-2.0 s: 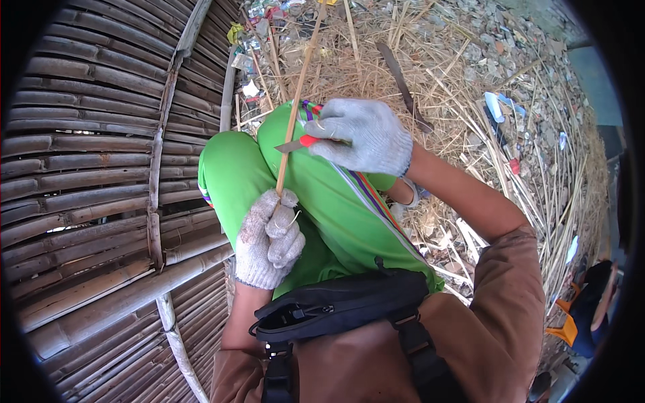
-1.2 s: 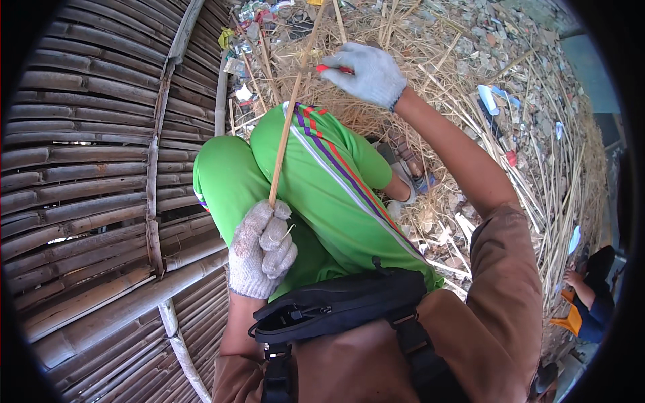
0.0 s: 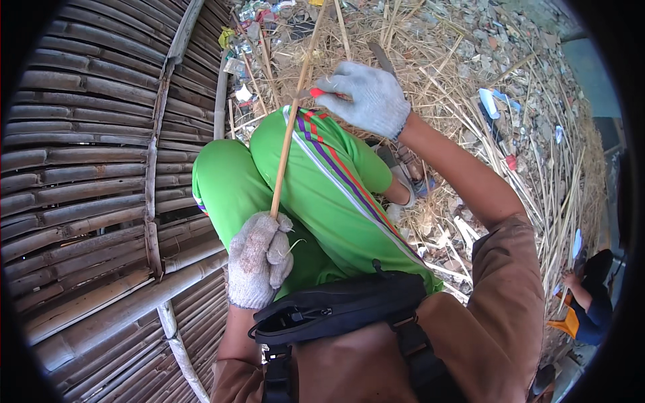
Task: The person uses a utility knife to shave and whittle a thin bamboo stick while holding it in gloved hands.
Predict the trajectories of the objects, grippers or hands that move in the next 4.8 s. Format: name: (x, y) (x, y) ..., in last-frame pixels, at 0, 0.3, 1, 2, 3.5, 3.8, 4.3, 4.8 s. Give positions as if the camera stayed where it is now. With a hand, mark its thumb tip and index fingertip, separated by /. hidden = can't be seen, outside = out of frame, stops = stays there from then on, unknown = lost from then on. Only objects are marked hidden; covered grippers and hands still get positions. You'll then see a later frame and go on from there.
thin bamboo stick: (293, 115) (295, 116) (296, 117) (296, 121) (219, 87) (159, 96) (211, 128) (204, 139)
red utility knife: (315, 93) (328, 70) (328, 65) (314, 105) outside (363, 29) (443, 138) (443, 138)
left hand: (266, 218)/(284, 224) (265, 223)/(283, 229) (261, 228)/(279, 235) (266, 231)/(276, 239) (222, 213)/(173, 143) (107, 128)/(115, 103) (128, 151)/(137, 137) (152, 155)/(148, 142)
right hand: (323, 105)/(324, 90) (330, 86)/(333, 76) (328, 72)/(332, 63) (323, 114)/(323, 101) (267, 7)/(276, 31) (349, 31)/(362, 40) (414, 141)/(421, 133) (410, 118)/(416, 110)

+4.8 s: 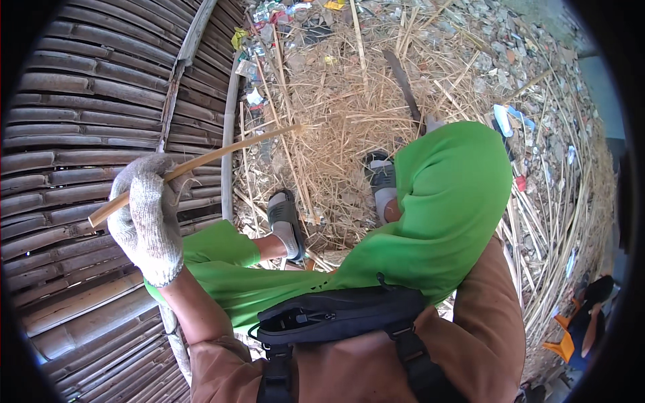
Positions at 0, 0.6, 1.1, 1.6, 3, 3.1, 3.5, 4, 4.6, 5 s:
thin bamboo stick: (207, 158) (193, 149) (170, 124) (205, 143) (193, 156) (194, 156) (187, 143) (191, 142) (191, 147) (190, 147)
dark machete: (406, 89) (402, 83) (410, 10) (177, 186) (258, 164) (289, 162) (250, 160) (255, 160) (280, 158) (285, 157)
left hand: (155, 174)/(151, 158) (135, 151)/(147, 138) (131, 105)/(153, 91) (149, 106)/(172, 91) (130, 135)/(150, 115) (130, 135)/(151, 112) (112, 162)/(152, 104) (111, 158)/(151, 106) (114, 158)/(150, 107) (118, 156)/(147, 107)
right hand: (423, 132)/(429, 125) (431, 111)/(439, 105) (465, 32)/(467, 9) (333, 149)/(336, 128) (323, 186)/(336, 183) (335, 177)/(348, 175) (312, 187)/(322, 181) (314, 189)/(322, 185) (322, 184)/(331, 182) (325, 183)/(336, 181)

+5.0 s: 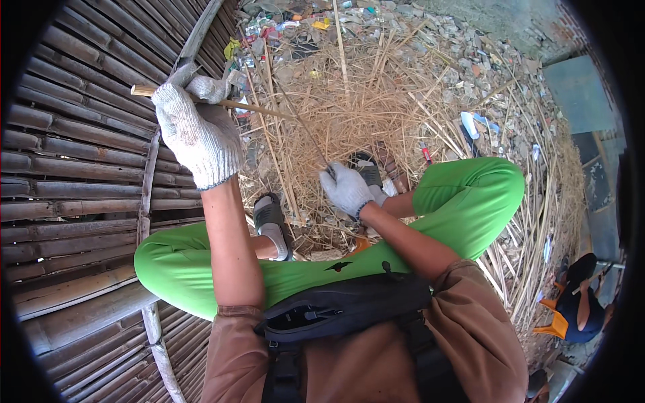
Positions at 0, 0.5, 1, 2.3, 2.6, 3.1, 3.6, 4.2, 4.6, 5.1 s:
thin bamboo stick: (230, 104) (229, 107) (230, 101) (235, 118) (239, 122) (240, 143) (244, 141) (233, 112) (244, 113) (251, 113)
dark machete: (305, 129) (306, 132) (314, 136) (323, 145) (313, 148) (325, 158) (332, 148) (318, 143) (325, 143) (300, 127)
left hand: (164, 92)/(189, 66) (167, 88)/(184, 70) (169, 85)/(183, 72) (135, 128)/(196, 117) (150, 125)/(194, 135) (182, 163)/(188, 172) (178, 163)/(186, 172) (127, 126)/(188, 107) (129, 124)/(202, 109) (148, 116)/(207, 126)
right hand: (320, 174)/(328, 174) (318, 176)/(327, 178) (325, 178)/(336, 183) (332, 177)/(339, 182) (321, 177)/(328, 177) (329, 180)/(335, 180) (334, 178)/(341, 181) (331, 177)/(339, 180) (331, 174)/(338, 179) (326, 167)/(335, 170)

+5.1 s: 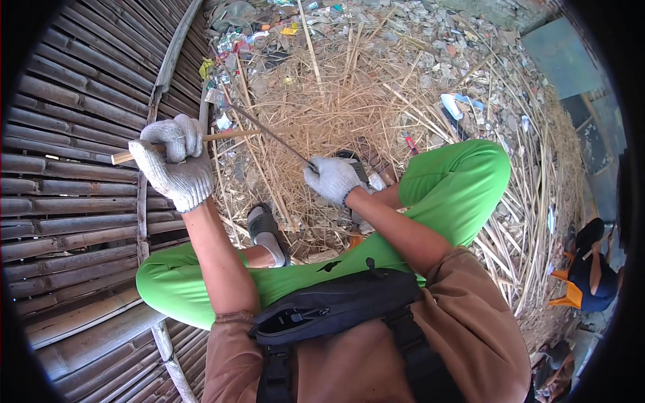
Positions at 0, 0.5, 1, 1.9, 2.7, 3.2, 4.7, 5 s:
thin bamboo stick: (210, 137) (216, 145) (219, 144) (207, 145) (186, 153) (172, 171) (241, 110) (235, 124)
red utility knife: (410, 142) (410, 142) (410, 142) (410, 142) (410, 142) hidden hidden outside
dark machete: (274, 137) (259, 150) (286, 151) (290, 148) (312, 155) (336, 106) stops
left hand: (122, 156)/(174, 155) (137, 143)/(179, 154) (142, 142)/(181, 152) (135, 143)/(173, 153) (74, 189)/(114, 179) (62, 182)/(70, 151) (234, 205)/(238, 172) (232, 209)/(246, 166)
right hand: (306, 172)/(316, 173) (292, 184)/(301, 184) (308, 181)/(315, 181) (311, 180)/(319, 183) (323, 176)/(334, 180) (484, 64)/(476, 58) (421, 122)/(422, 125) (411, 1)/(401, 8)

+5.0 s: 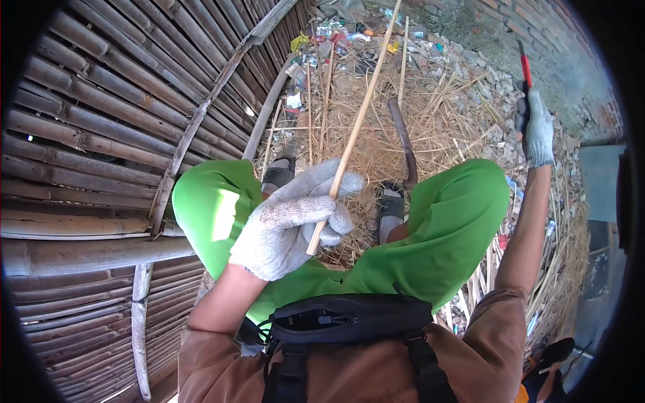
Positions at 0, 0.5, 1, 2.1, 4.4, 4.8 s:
thin bamboo stick: (359, 123) (346, 128) (340, 109) (329, 103) (325, 113) (325, 112)
red utility knife: (525, 71) (354, 73) (356, 54) (348, 160) (340, 156) (335, 161)
left hand: (324, 204)/(340, 164) (330, 186)/(344, 174) (325, 175)/(329, 162) (304, 169)/(322, 165) (307, 177)/(322, 176) (305, 181)/(317, 179)
right hand: (525, 91)/(512, 91) (342, 91)/(351, 111) (339, 73)/(345, 91) (346, 156)/(371, 154) (340, 143)/(368, 147) (332, 160)/(361, 159)

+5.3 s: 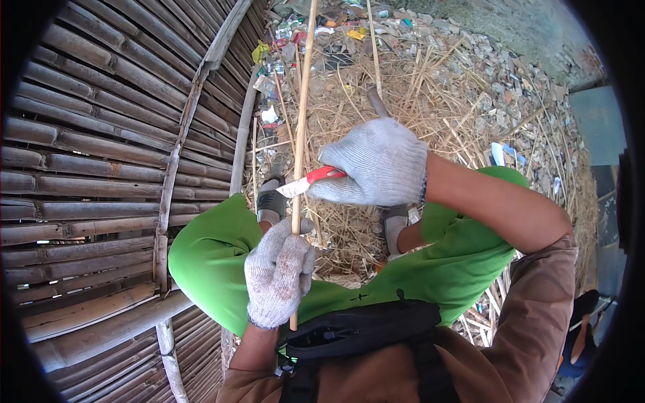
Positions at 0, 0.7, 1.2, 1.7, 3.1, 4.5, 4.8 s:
red utility knife: (319, 175) (318, 177) (346, 52) (335, 97) (327, 114) (330, 125) (333, 90)
left hand: (297, 237)/(308, 227) (293, 238)/(304, 228) (293, 244)/(303, 234) (292, 244)/(309, 241) (291, 255)/(308, 254) (289, 255)/(305, 241) (290, 261)/(306, 247)
right hand: (315, 197)/(345, 176) (315, 189)/(352, 168) (339, 63)/(361, 61) (327, 109)/(363, 113) (321, 130)/(354, 126) (322, 140)/(358, 132) (328, 96)/(357, 95)

